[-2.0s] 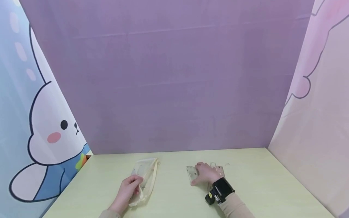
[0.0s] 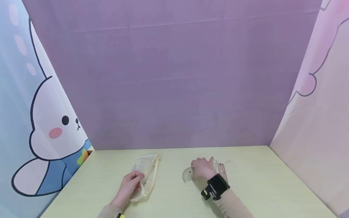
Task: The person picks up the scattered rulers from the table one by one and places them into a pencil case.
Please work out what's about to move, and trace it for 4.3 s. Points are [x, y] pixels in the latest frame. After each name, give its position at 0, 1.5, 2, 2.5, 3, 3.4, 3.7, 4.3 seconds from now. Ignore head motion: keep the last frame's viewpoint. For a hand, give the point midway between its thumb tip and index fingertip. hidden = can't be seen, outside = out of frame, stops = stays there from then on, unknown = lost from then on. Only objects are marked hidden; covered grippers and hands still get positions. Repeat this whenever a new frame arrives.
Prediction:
clear semicircular protractor: [188, 174] [188, 174] [188, 174] [189, 173] [192, 170] [190, 167] [189, 164] [190, 162]
right hand: [191, 175] [192, 176] [190, 174] [191, 173] [192, 167] [192, 164] [192, 162] [191, 160]

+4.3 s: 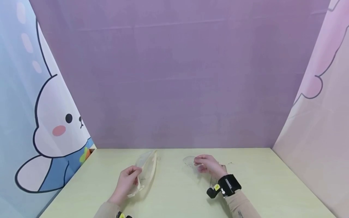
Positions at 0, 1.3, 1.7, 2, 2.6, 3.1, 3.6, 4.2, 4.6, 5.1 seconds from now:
clear semicircular protractor: [191, 163] [181, 159] [170, 160] [163, 162] [155, 164] [151, 167] [149, 169] hidden hidden hidden
right hand: [193, 161] [183, 157] [174, 157] [165, 160] [158, 162] [154, 166] [153, 168] [157, 168] [173, 165] [195, 162]

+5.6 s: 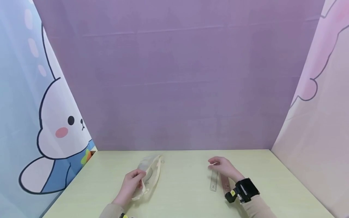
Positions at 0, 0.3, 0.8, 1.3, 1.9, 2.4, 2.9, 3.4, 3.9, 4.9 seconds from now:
clear straight ruler: [214, 179] [214, 179] [214, 179] [214, 179] [216, 173] [217, 171] [220, 170] [217, 168] stops
right hand: [208, 164] [211, 164] [214, 167] [214, 170] [213, 171] [213, 171] [211, 168] [211, 162] stops

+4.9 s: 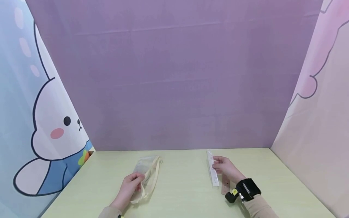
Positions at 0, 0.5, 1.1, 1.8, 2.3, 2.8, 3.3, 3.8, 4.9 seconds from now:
clear straight ruler: [213, 168] [211, 171] [206, 174] [196, 174] [190, 172] [185, 171] [182, 171] [175, 173] [161, 175]
right hand: [212, 162] [210, 163] [204, 165] [194, 165] [188, 164] [183, 164] [180, 164] [172, 166] [160, 170]

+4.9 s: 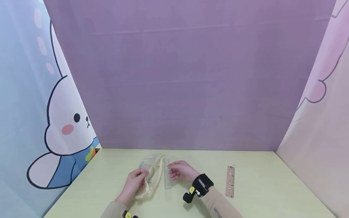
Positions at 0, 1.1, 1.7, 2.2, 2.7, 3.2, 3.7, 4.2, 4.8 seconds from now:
clear straight ruler: [167, 174] [155, 173] [152, 173] hidden hidden hidden hidden hidden hidden
right hand: [166, 168] [156, 167] [153, 170] [151, 171] [151, 172] [164, 169] [189, 168] [214, 167] [231, 163]

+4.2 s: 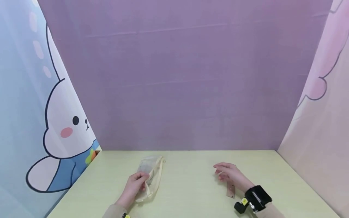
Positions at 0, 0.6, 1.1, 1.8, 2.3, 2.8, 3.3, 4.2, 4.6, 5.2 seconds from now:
pink stencil ruler: [231, 187] [231, 187] [231, 187] [231, 187] [231, 180] [231, 181] [231, 181] [231, 177] stops
right hand: [214, 168] [231, 163] [237, 164] [232, 174] [232, 176] [232, 174] [232, 171] [233, 166] stops

